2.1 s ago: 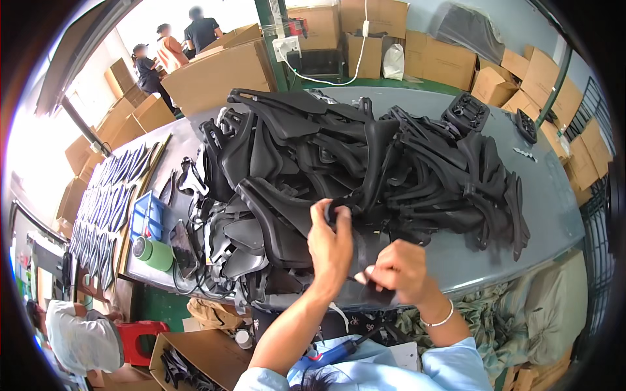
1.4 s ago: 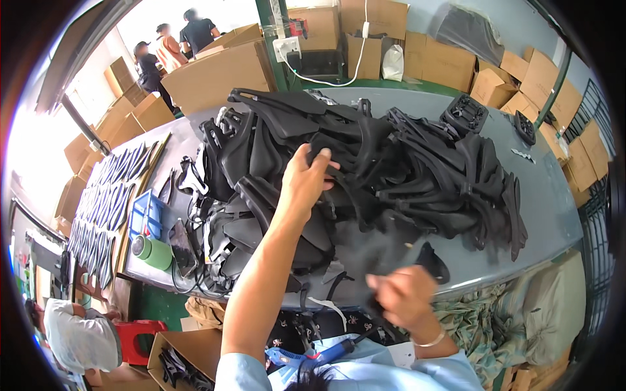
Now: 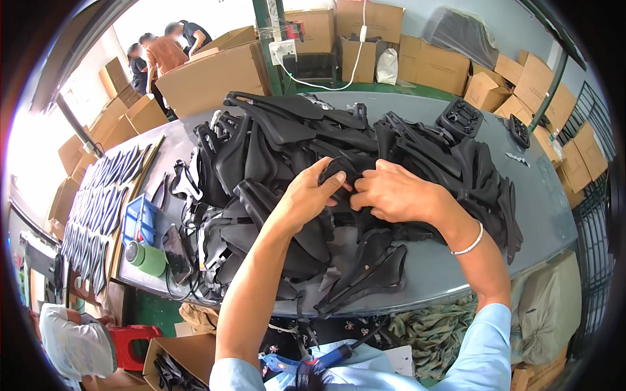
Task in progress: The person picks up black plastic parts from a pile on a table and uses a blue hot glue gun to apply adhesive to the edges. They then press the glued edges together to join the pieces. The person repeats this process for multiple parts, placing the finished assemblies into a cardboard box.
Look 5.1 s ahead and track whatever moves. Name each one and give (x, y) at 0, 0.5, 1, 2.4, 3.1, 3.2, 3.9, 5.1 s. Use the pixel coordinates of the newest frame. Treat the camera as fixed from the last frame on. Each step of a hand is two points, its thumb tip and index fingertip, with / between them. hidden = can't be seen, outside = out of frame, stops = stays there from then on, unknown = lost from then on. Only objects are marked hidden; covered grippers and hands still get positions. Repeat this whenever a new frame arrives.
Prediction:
black saddle cover: (344, 191) (328, 187) (316, 177) (294, 172) (319, 183) (320, 182) (304, 198) (304, 198)
black saddle cover: (364, 269) (364, 269) (364, 269) (364, 269) (364, 269) (364, 269) (361, 264) (312, 224)
black saddle cover: (383, 152) (391, 166) (412, 166) (416, 182) hidden hidden hidden (434, 171)
left hand: (346, 174)/(340, 166) (289, 161)/(289, 161) (270, 146)/(269, 147) (236, 167)/(236, 167) (304, 227)/(303, 214) (296, 222)/(293, 208) (323, 297)/(319, 284) (378, 193)/(387, 179)
right hand: (375, 207)/(369, 208) (420, 207)/(418, 205) (437, 217)/(434, 210) (411, 211)/(424, 198) (358, 301)/(361, 297) (360, 299)/(364, 292) (353, 307)/(352, 302) (447, 225)/(451, 217)

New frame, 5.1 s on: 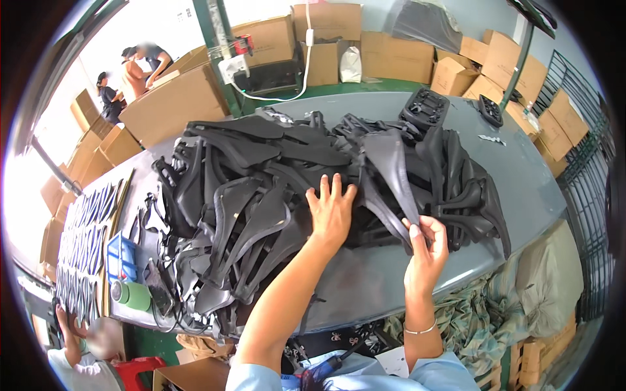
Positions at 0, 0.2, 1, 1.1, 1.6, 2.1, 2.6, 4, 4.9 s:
black saddle cover: (384, 181) (436, 174) (309, 179) (309, 179) (309, 179) (309, 179) (309, 179) hidden hidden
black saddle cover: (494, 210) (494, 210) (491, 210) (499, 208) (370, 202) (269, 191) (281, 207) stops
black saddle cover: hidden hidden (448, 168) (448, 168) (448, 168) (445, 164) (420, 160) (324, 154) hidden
black saddle cover: hidden hidden hidden hidden hidden hidden (464, 163) (464, 173) (312, 126)
black saddle cover: hidden hidden hidden hidden hidden hidden hidden (438, 173) (452, 155)
left hand: (342, 203)/(350, 187) (338, 203)/(343, 189) (375, 252)/(364, 232) (374, 253)/(364, 234) (372, 251)/(366, 238) (272, 208)/(246, 187) (387, 236)/(391, 210) (371, 217)/(354, 195) (289, 166)/(279, 159)
right hand: (417, 228)/(421, 218) (470, 232)/(475, 225) (499, 246)/(509, 231) (501, 245)/(508, 238) (382, 272)/(379, 256) (441, 211)/(440, 196) (471, 201)/(470, 191) (469, 207)/(464, 205) (471, 187)/(466, 188)

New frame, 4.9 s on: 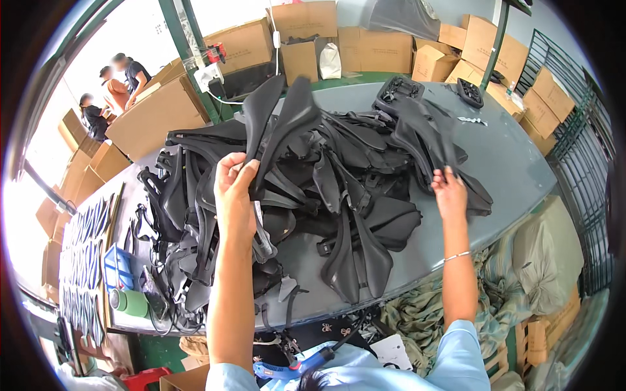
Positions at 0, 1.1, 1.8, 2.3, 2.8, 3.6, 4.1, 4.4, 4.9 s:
black saddle cover: (426, 137) (274, 176) (268, 164) (268, 164) (268, 164) hidden hidden hidden hidden
black saddle cover: hidden (401, 162) (310, 184) (310, 184) (312, 184) (275, 166) (275, 166) hidden hidden
black saddle cover: hidden (435, 149) (431, 148) (338, 166) (372, 167) (332, 160) (337, 172) (299, 155) (247, 157)
black saddle cover: hidden (472, 189) (472, 189) (472, 189) (472, 189) (472, 189) (472, 189) (445, 181) (332, 159)
left hand: (256, 162)/(248, 156) (298, 204)/(283, 187) (319, 229)/(323, 210) (351, 200)/(343, 193) (354, 197)/(338, 187) (363, 211)/(347, 196) (345, 209)/(336, 206) (302, 186)/(295, 182) (243, 175)/(208, 165)
right hand: (449, 167)/(445, 169) (416, 212)/(428, 199) (442, 162)/(441, 168) (367, 226)/(372, 218) (379, 220)/(386, 213) (346, 239)/(360, 217) (380, 242)/(374, 228) (455, 191)/(465, 196) (365, 166)/(375, 161)

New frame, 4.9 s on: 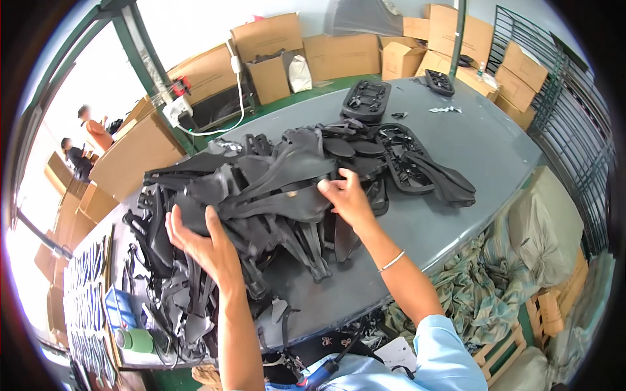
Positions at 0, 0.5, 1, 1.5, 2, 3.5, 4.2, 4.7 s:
black saddle cover: (213, 194) (201, 216) stops
black saddle cover: (447, 182) (439, 172) (368, 165) (265, 213) (261, 215) hidden hidden hidden
black saddle cover: hidden hidden hidden (355, 151) (330, 130) (294, 173) hidden hidden
black saddle cover: hidden hidden hidden hidden hidden (392, 169) (335, 172) (309, 190)
black saddle cover: hidden hidden hidden hidden hidden (424, 208) (436, 176) (356, 164)
left hand: (209, 214)/(177, 210) (271, 237)/(264, 225) (300, 245)/(288, 224) (281, 235)/(264, 215) (276, 241)/(260, 221) (300, 198)/(287, 185) (299, 193)/(296, 177) (263, 209)/(260, 191)
right hand: (329, 181)/(341, 173) (443, 195)/(445, 172) (392, 173)/(395, 163) (371, 148)/(383, 144) (359, 146)/(365, 135) (444, 217)/(452, 212) (458, 207)/(461, 201) (380, 189)/(386, 179)

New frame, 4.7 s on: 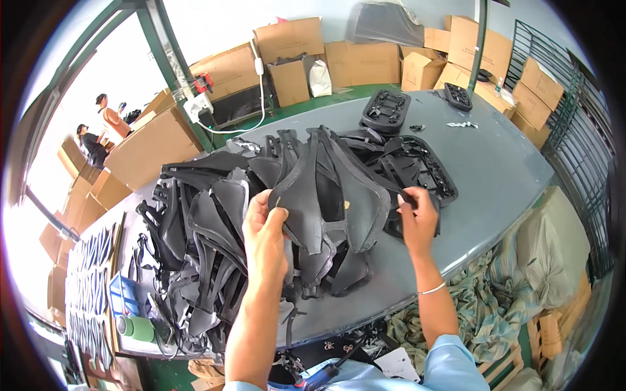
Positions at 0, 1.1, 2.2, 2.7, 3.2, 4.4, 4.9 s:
blue electric hand tool: (315, 377) outside (192, 368) (218, 390) outside (191, 351) outside
black saddle cover: (330, 195) outside outside outside outside (224, 388) outside
left hand: (283, 210)/(281, 193) outside outside outside/(186, 387) outside outside outside/(172, 389)
right hand: (398, 201)/(405, 191) outside/(303, 383) (249, 367)/(232, 340) outside/(249, 376) outside/(261, 390) (227, 371)/(226, 349) outside/(246, 385)

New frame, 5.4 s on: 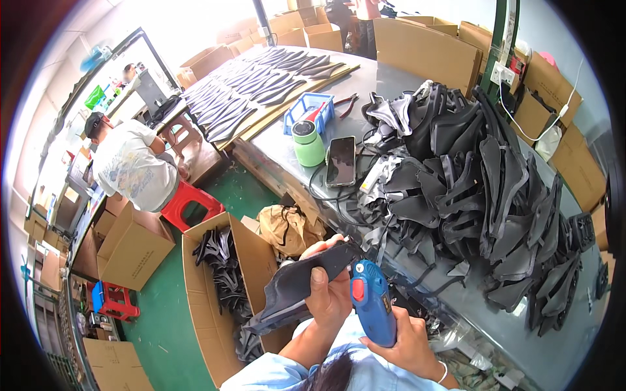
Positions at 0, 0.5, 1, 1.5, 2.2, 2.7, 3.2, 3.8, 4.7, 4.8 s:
blue electric hand tool: (373, 302) (381, 299) (381, 304) (379, 306) (374, 313) (375, 315) (367, 299) (374, 309) (381, 320) (378, 323)
black saddle cover: (298, 283) (285, 270) (276, 274) (281, 275) (315, 246) (318, 284) (317, 274) (303, 301) (260, 280) (257, 279)
left hand: (313, 273)/(319, 242) (331, 260)/(338, 238) (326, 260)/(327, 238) (344, 267)/(344, 248) (356, 283)/(365, 264) (372, 294)/(378, 279) (335, 281)/(361, 251) (332, 273)/(331, 249) (337, 289)/(345, 278) (337, 293)/(346, 282)
right hand: (362, 341)/(386, 307) (374, 336)/(397, 306) (377, 338)/(398, 308) (369, 345)/(393, 314) (373, 351)/(389, 321) (372, 360)/(385, 324) (364, 341)/(382, 313) (371, 347)/(389, 317) (390, 349)/(399, 325) (389, 351)/(398, 327)

